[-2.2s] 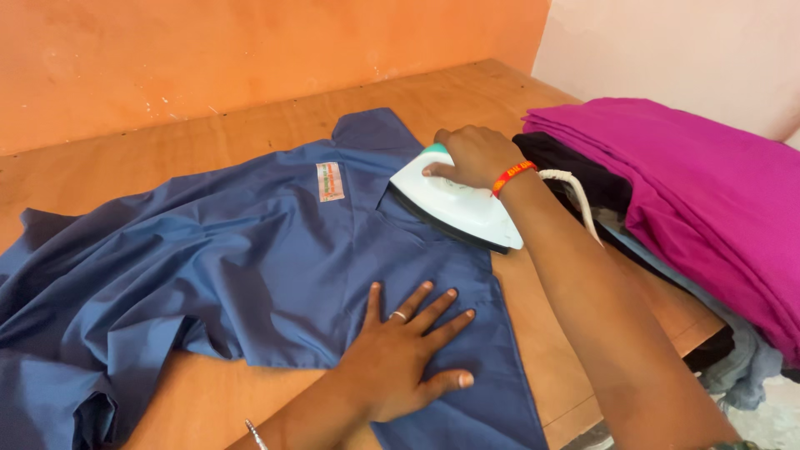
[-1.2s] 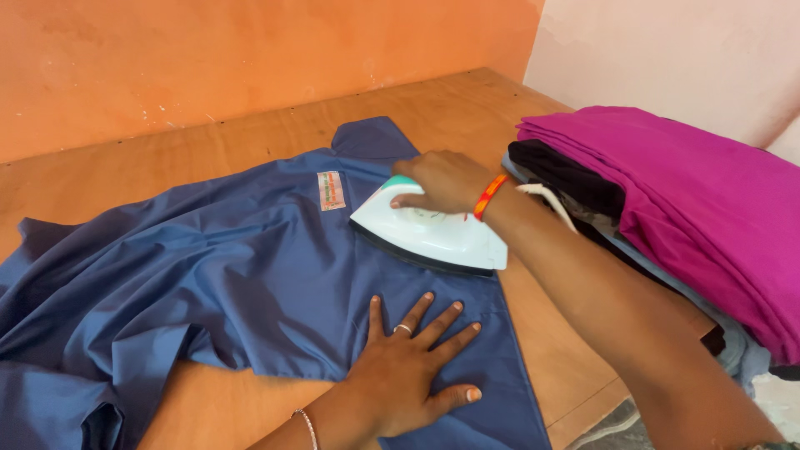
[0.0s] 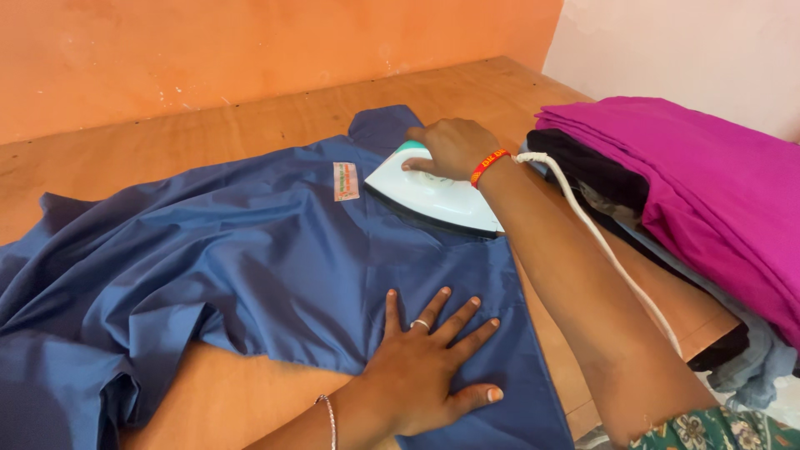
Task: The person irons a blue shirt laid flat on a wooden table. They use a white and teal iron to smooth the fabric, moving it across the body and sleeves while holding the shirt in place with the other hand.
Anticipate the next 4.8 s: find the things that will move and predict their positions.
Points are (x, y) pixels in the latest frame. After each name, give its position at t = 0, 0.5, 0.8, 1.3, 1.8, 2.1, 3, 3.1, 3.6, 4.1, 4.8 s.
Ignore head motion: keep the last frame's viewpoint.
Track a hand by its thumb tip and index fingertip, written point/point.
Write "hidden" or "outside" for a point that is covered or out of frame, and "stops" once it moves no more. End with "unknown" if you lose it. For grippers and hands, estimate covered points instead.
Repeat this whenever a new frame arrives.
white and teal iron: (432, 195) (430, 194) (432, 195) (412, 234) (431, 201) (428, 192) (434, 190) (442, 194) (433, 140) (406, 134) (404, 134)
blue shirt: (248, 265) (248, 265) (248, 265) (228, 268) (195, 272) (193, 269) (204, 261) stops
left hand: (497, 398)/(492, 320) (373, 264)/(340, 223) (348, 262)/(310, 219) (348, 274)/(296, 230) (312, 295)/(273, 241) (299, 289)/(264, 237) (304, 293)/(290, 245) (305, 285)/(288, 244) (420, 227)/(399, 190) (425, 239)/(400, 198) (424, 236)/(398, 195)
right hand: (405, 168)/(415, 144) (401, 164)/(421, 143) (399, 167)/(418, 142) (373, 206)/(387, 178) (398, 162)/(421, 144) (399, 153)/(420, 135) (409, 153)/(426, 133) (409, 161)/(423, 140) (407, 104)/(423, 88) (385, 107)/(395, 89) (381, 107)/(387, 90)

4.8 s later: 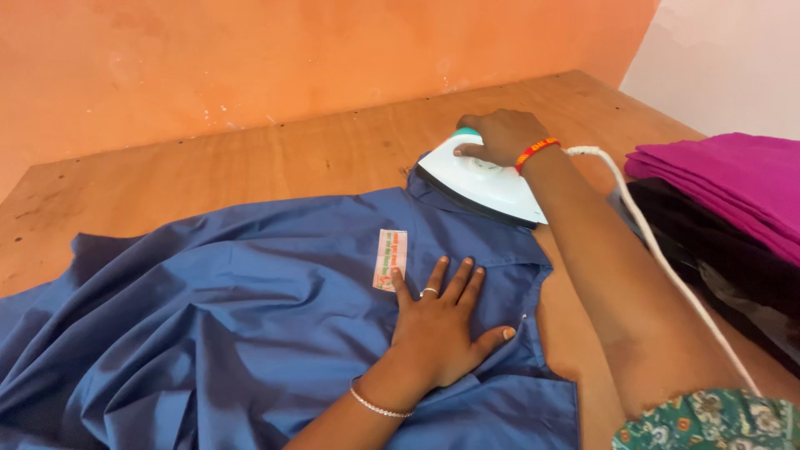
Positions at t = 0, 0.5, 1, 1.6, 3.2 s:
white and teal iron: (481, 183) (478, 164) (535, 201) (641, 275) (642, 295)
blue shirt: (250, 325) (250, 325) (251, 325) (277, 329) (216, 348)
left hand: (511, 332)/(475, 267) (510, 333)/(474, 266) (512, 327)/(474, 262) (494, 314)/(458, 258) outside/(336, 356)
right hand: (458, 152)/(465, 130) (465, 133)/(476, 111) (511, 163)/(529, 140) (630, 223)/(655, 207) outside

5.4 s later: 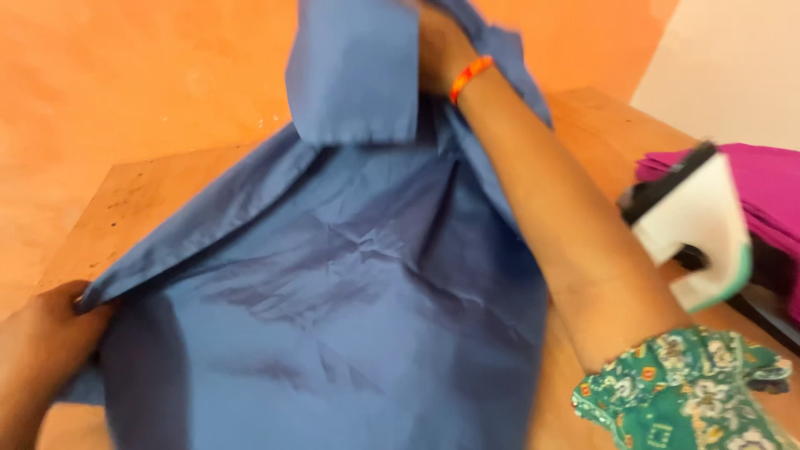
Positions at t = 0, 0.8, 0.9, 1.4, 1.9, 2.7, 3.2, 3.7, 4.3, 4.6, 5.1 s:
white and teal iron: (694, 228) (694, 228) (694, 228) (694, 228) (694, 228) (694, 228) (694, 228) (649, 232) (446, 395) (362, 421) (300, 313)
blue shirt: (350, 269) (343, 270) (347, 267) (355, 259) (358, 254) (351, 257) (345, 300) stops
left hand: (106, 304)/(101, 298) (282, 342)/(258, 288) (283, 342)/(260, 287) (277, 298)/(248, 263) (283, 320)/(249, 275) (280, 321)/(254, 272) outside/(368, 412) (275, 355)/(245, 309) (223, 341)/(196, 312) (187, 330)/(157, 306) (169, 334)/(152, 306)
right hand: (391, 61)/(381, 4) (470, 129)/(479, 110) (439, 124)/(444, 105) (425, 158)/(444, 134) (458, 142)/(480, 140) (319, 184)/(327, 167) (484, 416)/(450, 336) (699, 261)/(706, 214) (386, 374)/(370, 321) (290, 414)/(294, 371) (227, 285)/(233, 256)

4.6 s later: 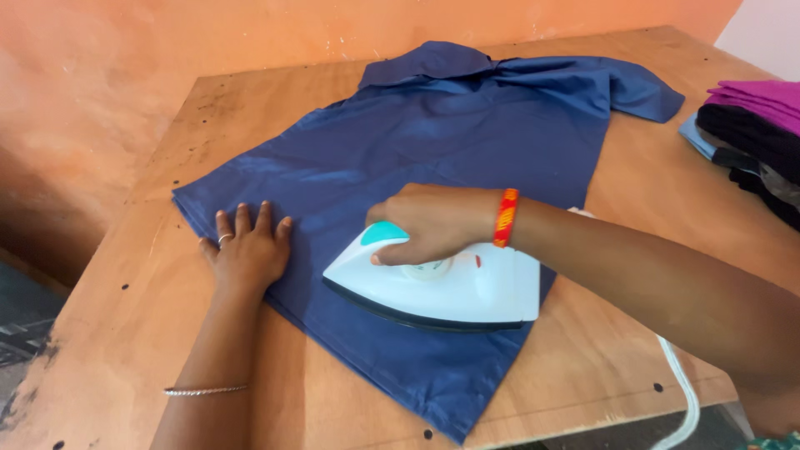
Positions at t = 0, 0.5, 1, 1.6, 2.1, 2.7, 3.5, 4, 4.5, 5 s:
white and teal iron: (435, 281) (381, 212) (358, 192) (495, 258) (530, 191) (537, 167) (533, 155) (542, 172) (534, 163) (518, 134)
left hand: (288, 220)/(264, 201) (272, 225)/(258, 204) (266, 198)/(249, 183) (269, 196)/(260, 180) (397, 208)/(381, 180) (489, 289)/(499, 254) (526, 318)/(528, 248) (501, 264)/(474, 207) stops
right hand: (378, 262)/(379, 240) (325, 175)/(328, 157) (314, 145)/(318, 114) (446, 237)/(439, 213) (484, 159)/(489, 136) (501, 128)/(513, 107) (496, 116)/(506, 97) (496, 140)/(501, 121) (491, 134)/(486, 127) (479, 93)/(480, 86)

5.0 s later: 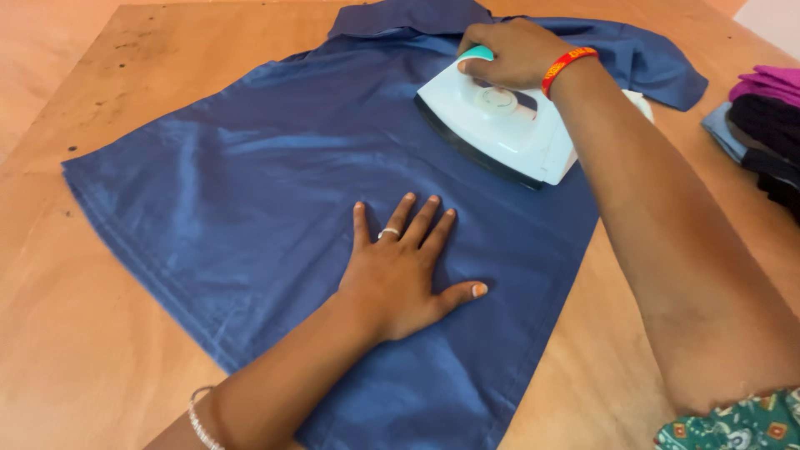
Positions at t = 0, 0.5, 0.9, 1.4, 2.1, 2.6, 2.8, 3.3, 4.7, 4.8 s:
white and teal iron: (498, 121) (502, 170) (470, 163) (437, 110) (485, 156) (453, 120) (458, 150) (351, 132) (555, 123) (552, 114)
left hand: (483, 291)/(444, 209) (481, 295)/(439, 209) (480, 293)/(465, 219) (482, 293)/(467, 220) (485, 286)/(449, 216) (487, 293)/(456, 219) (487, 292)/(461, 229) (494, 292)/(475, 231) (468, 298)/(462, 235) (468, 299)/(464, 233)
right hand: (460, 67)/(461, 56) (475, 115)/(476, 92) (444, 111)/(442, 84) (415, 56)/(415, 37) (461, 110)/(456, 85) (437, 70)/(440, 49) (431, 112)/(423, 88) (315, 85)/(312, 60) (548, 75)/(545, 59) (543, 69)/(547, 47)

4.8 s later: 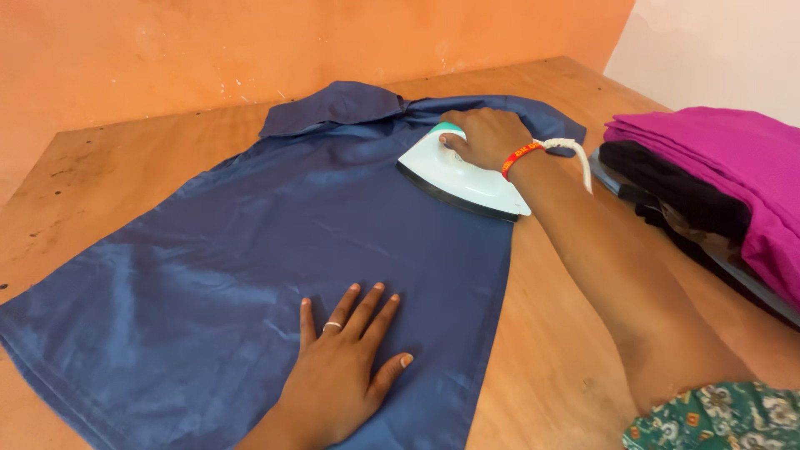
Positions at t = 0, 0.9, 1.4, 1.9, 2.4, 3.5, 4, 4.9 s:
white and teal iron: (462, 174) (470, 224) (414, 229) (350, 178) (426, 186) (344, 185) (329, 156) (409, 179)
left hand: (404, 360)/(394, 296) (448, 408)/(435, 323) (448, 415)/(432, 327) (454, 416)/(435, 326) (442, 424)/(435, 338) (462, 443)/(444, 350) (450, 395)/(447, 360) (441, 442)/(436, 357)
right hand: (445, 140)/(446, 121) (447, 185)/(444, 165) (384, 192)/(382, 172) (321, 141)/(323, 122) (403, 142)/(410, 126) (314, 151)/(314, 133) (300, 117)/(303, 103) (379, 149)/(380, 132)

